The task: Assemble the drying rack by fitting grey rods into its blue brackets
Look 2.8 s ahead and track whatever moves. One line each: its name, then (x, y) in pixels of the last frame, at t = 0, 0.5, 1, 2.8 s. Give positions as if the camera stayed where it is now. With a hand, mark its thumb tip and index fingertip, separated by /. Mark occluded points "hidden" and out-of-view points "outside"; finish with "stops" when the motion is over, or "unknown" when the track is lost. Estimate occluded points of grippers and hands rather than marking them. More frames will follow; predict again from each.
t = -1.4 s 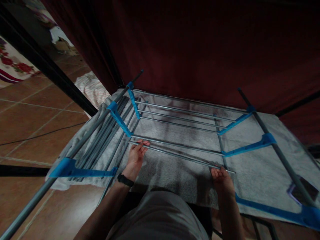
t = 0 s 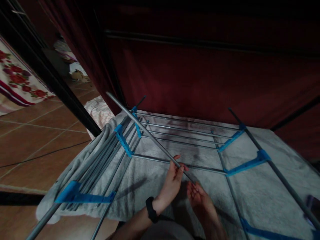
grey metal rod: (157, 142) (199, 138) (174, 167) (183, 180)
left hand: (183, 166)/(181, 157) (169, 161)/(171, 157) (160, 169)/(164, 165) (153, 176)/(157, 173)
right hand: (196, 184)/(194, 184) (198, 184)/(195, 184) (207, 182)/(204, 182) unknown

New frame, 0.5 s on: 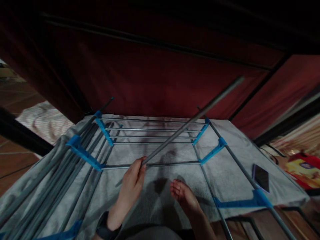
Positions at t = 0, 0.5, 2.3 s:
grey metal rod: (173, 137) (153, 170) (164, 181)
left hand: (145, 166)/(147, 161) (137, 177)/(142, 171) (132, 187)/(137, 181)
right hand: (176, 182)/(175, 182) (185, 177)/(183, 177) unknown

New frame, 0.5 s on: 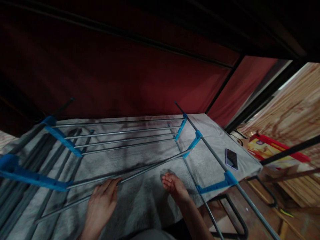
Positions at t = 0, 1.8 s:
grey metal rod: (134, 176) (148, 184)
left hand: (115, 188)/(121, 180) (110, 200)/(116, 192)

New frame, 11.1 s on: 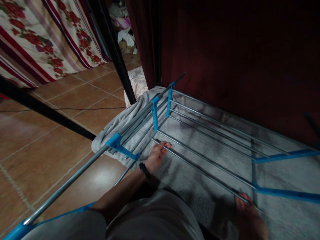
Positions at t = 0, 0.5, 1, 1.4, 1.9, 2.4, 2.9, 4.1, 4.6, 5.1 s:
grey metal rod: (199, 170) (199, 169) (200, 168) (196, 166) (195, 166) (201, 171) (200, 171) (194, 168) (194, 166) (196, 165)
left hand: (164, 142)/(165, 143) (168, 146)/(169, 146) (174, 152)/(174, 151) (174, 154)/(175, 152) (185, 160)/(184, 162) (182, 165)/(189, 164) (182, 165)/(188, 165) (178, 162)/(184, 163) (180, 162)/(182, 159) (180, 161)/(182, 159)

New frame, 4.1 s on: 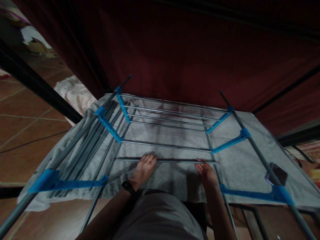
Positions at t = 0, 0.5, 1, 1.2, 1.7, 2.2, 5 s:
grey metal rod: (169, 161) (168, 159) (168, 158) (168, 156) (166, 154) (167, 154) (175, 157)
left hand: (153, 163)/(159, 161) (154, 162)/(156, 158) (153, 161)/(155, 158) (153, 161)/(156, 157) (153, 160)/(155, 156) (152, 160)/(155, 156) (134, 150)/(125, 138)
right hand: (204, 162)/(203, 161) (205, 160)/(206, 164) (207, 157)/(207, 159) (208, 154)/(208, 156) (208, 149)/(208, 152) (209, 149)/(209, 152) unknown

